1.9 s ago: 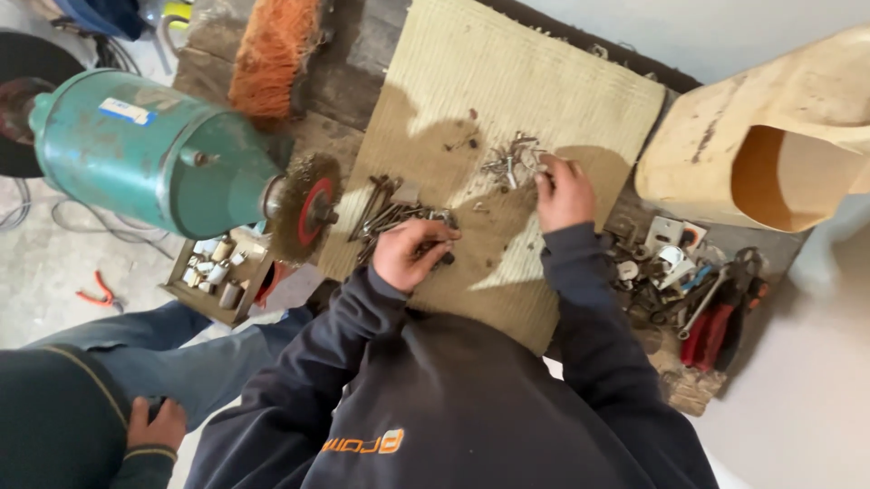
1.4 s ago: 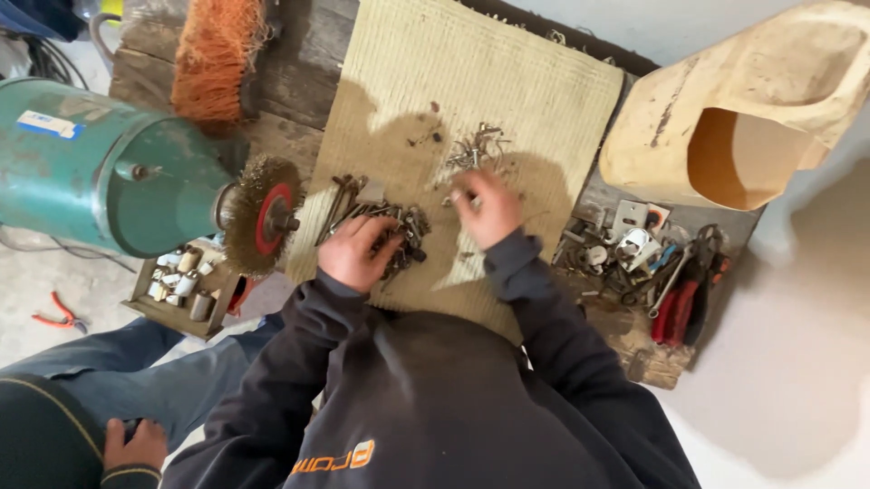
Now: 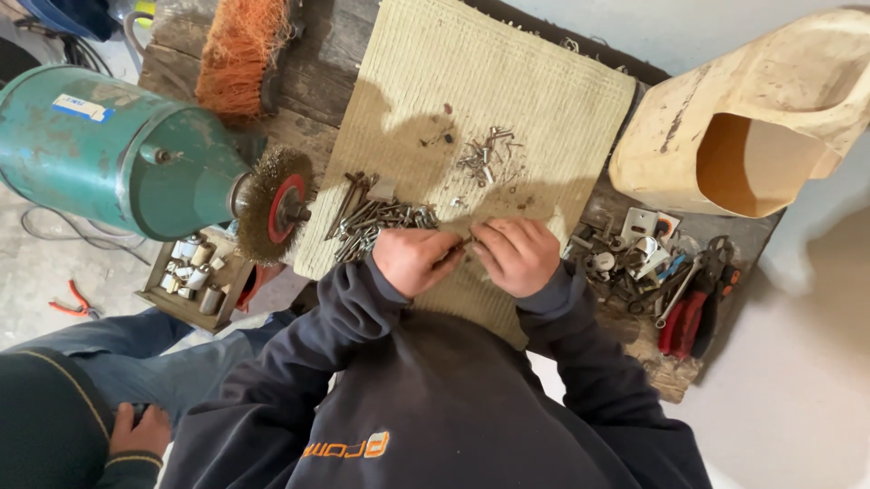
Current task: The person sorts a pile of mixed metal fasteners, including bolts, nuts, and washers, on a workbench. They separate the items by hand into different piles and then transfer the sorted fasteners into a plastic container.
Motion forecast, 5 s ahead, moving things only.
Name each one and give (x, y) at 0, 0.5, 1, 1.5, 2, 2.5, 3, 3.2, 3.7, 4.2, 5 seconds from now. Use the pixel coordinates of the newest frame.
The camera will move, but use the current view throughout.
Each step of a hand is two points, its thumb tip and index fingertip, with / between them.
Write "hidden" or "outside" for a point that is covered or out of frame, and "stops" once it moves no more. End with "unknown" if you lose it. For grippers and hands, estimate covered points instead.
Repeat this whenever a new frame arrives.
small dark screw: (466, 242) (454, 267) (454, 268) hidden hidden hidden hidden hidden hidden hidden hidden
small rusty bolt with nut: hidden hidden hidden hidden hidden (470, 281) (460, 296) (460, 297) (460, 304) (457, 280) (474, 295)
left hand: (460, 254)/(453, 241) (443, 284)/(450, 266) (450, 280)/(444, 270) (423, 263)/(423, 255) (433, 249)/(432, 232) (453, 290)/(459, 273) (458, 306)/(440, 297) (459, 311)/(446, 306) (457, 313)/(447, 318) (445, 279)/(438, 308) (428, 275)/(425, 314)
right hand: (479, 242)/(481, 225) (463, 268)/(468, 268) (464, 261)/(462, 271) (464, 238)/(472, 245) (476, 196)/(478, 199) (487, 265)/(472, 288) (467, 290)/(465, 305) (466, 295)/(467, 300) (455, 309)/(469, 296) (470, 279)/(463, 280) (474, 296)/(476, 283)

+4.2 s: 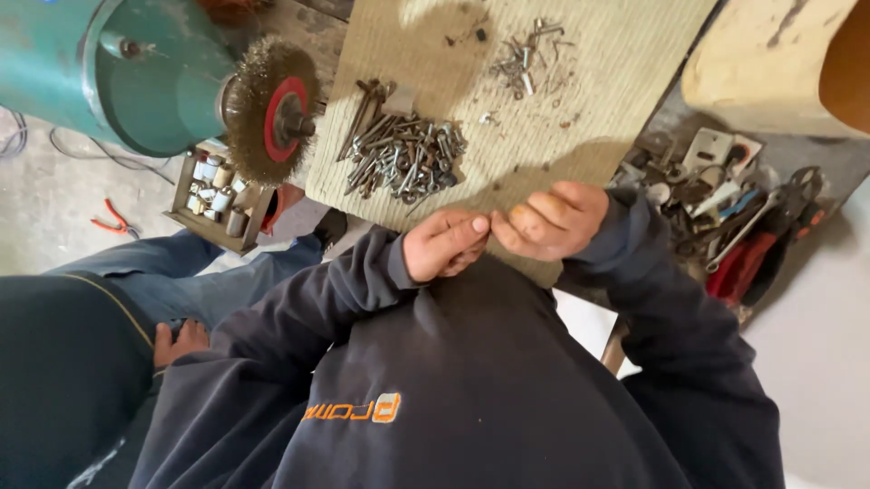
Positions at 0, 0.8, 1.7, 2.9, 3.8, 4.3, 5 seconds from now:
small rusty bolt with nut: (489, 221) (510, 238) (496, 250) (485, 245) (488, 244) (491, 242) hidden
left hand: (476, 220)/(466, 250) (458, 214)/(452, 256) (487, 249)/(485, 258) (463, 248)/(479, 234) (469, 249)/(482, 237) (466, 249)/(479, 237) (420, 170)/(416, 156)
right hand: (505, 221)/(498, 221) (509, 240)/(513, 225) (507, 244)/(506, 233) (499, 240)/(495, 267) (499, 233)/(483, 254) (501, 227)/(488, 255) (507, 177)/(517, 175)

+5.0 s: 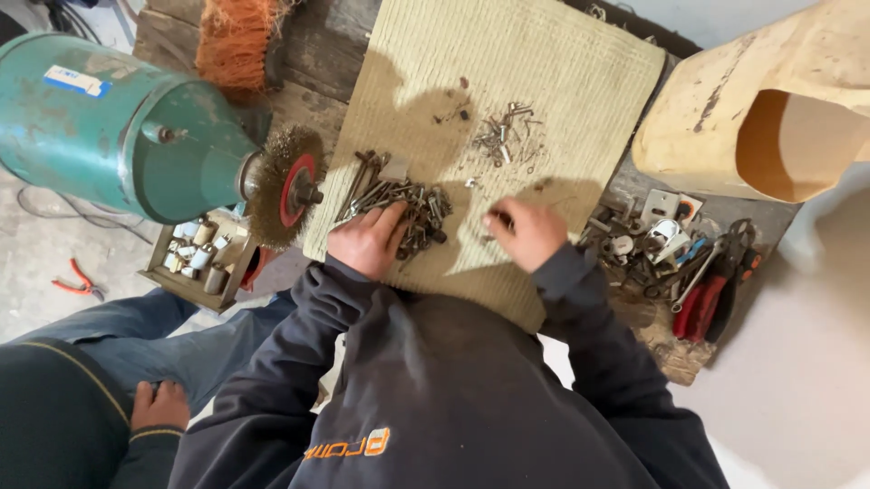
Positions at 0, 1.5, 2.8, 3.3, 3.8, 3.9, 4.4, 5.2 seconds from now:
short silver bolt: hidden hidden (518, 159) (507, 272) (501, 293) (499, 289) hidden hidden
tiny metal fastener: hidden hidden hidden hidden hidden hidden (523, 173) (521, 221)
left hand: (407, 221)/(402, 208) (476, 282)/(483, 248) (471, 297)/(480, 275) (492, 284)/(501, 251) (491, 295)/(493, 284) (489, 291)/(493, 282) (412, 253)/(423, 234) (444, 254)/(444, 236)
right hand: (486, 223)/(495, 220) (579, 260)/(590, 254) (520, 159)/(521, 151) (506, 275)/(525, 268) (500, 300)/(514, 285) (496, 296)/(511, 284) (520, 183)/(525, 171) (526, 222)/(526, 217)

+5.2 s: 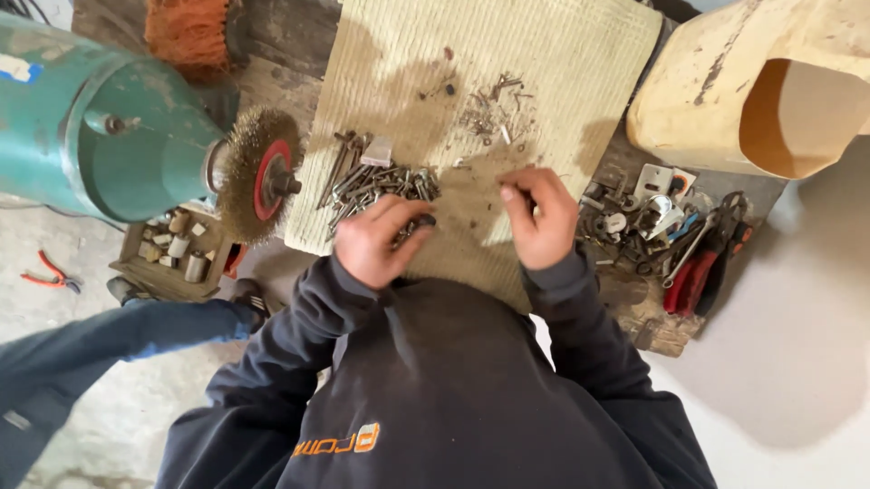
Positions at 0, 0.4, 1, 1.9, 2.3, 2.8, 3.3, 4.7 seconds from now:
tiny metal fastener: (503, 185) (475, 238) (499, 241) hidden hidden hidden hidden hidden
thin metal pin: hidden hidden hidden hidden (477, 108) (468, 263) hidden (566, 211)
left hand: (423, 224)/(422, 204) (464, 250)/(465, 237) (465, 251)/(474, 241) (451, 272)/(459, 254) (443, 262)/(450, 244) (457, 272)/(463, 259) (467, 319)/(473, 275) (467, 308)/(473, 288)
right hand: (508, 186)/(509, 181) (484, 239)/(493, 232) (503, 247)/(511, 237) (480, 131)/(478, 110) (481, 118)/(479, 105) (478, 268)/(480, 246) (531, 371)/(519, 396) (563, 217)/(568, 201)

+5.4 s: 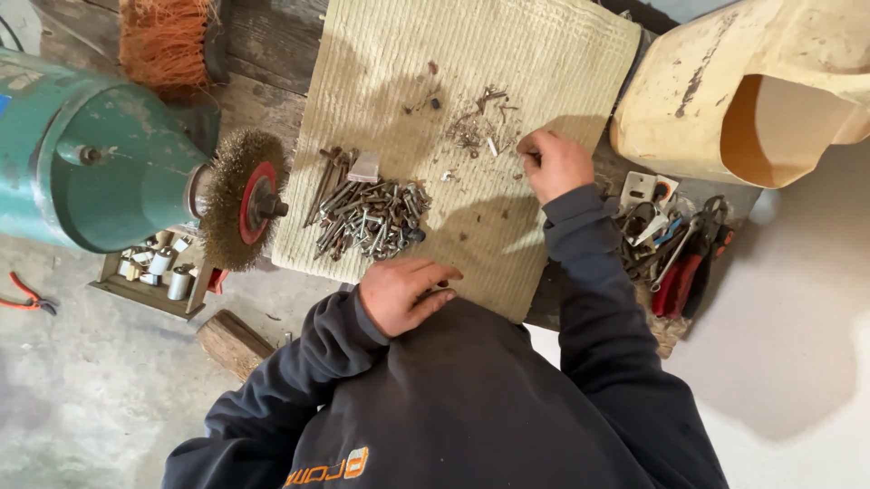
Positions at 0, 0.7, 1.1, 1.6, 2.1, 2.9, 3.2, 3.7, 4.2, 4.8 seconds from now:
small steel screw: hidden hidden (494, 104) (446, 190) (414, 215) hidden hidden hidden hidden hidden
left hand: (449, 297)/(454, 278) (443, 277)/(446, 257) (439, 267)/(442, 248) (437, 234)/(438, 202) (410, 228)/(408, 218) (373, 238)/(380, 229) (379, 237)/(388, 248) (378, 243)/(391, 251) (362, 259)/(381, 256) (361, 257)/(384, 255)
right hand: (524, 158)/(523, 150) (512, 152)/(512, 145) (499, 112)/(504, 109) (463, 192)/(459, 170) (455, 212)/(449, 194) (498, 135)/(500, 129) (431, 125)/(436, 115) (409, 120)/(410, 112) (393, 99)/(389, 83) (395, 148)/(397, 140)

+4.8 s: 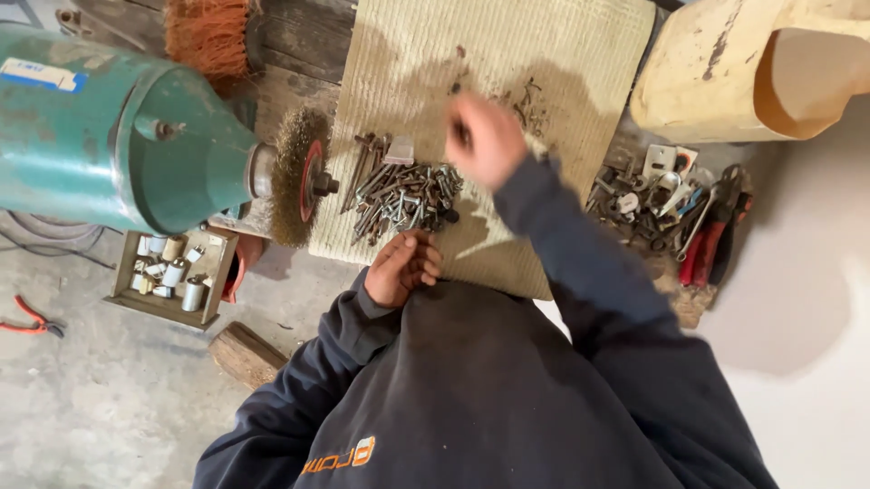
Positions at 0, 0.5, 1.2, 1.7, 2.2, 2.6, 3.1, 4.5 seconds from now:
left hand: (410, 241)/(430, 239) (443, 247)/(456, 245) (442, 250)/(453, 245) (431, 215)/(445, 210) (423, 195)/(432, 180) (424, 199)/(443, 180) (466, 121)/(474, 112) (435, 201)/(433, 188)
right hand: (448, 133)/(451, 126) (477, 266)/(466, 260) (519, 143)/(518, 137) (511, 126)/(518, 119) (478, 180)/(480, 175) (512, 139)/(513, 125) (509, 127)/(514, 121) (521, 145)/(521, 131)

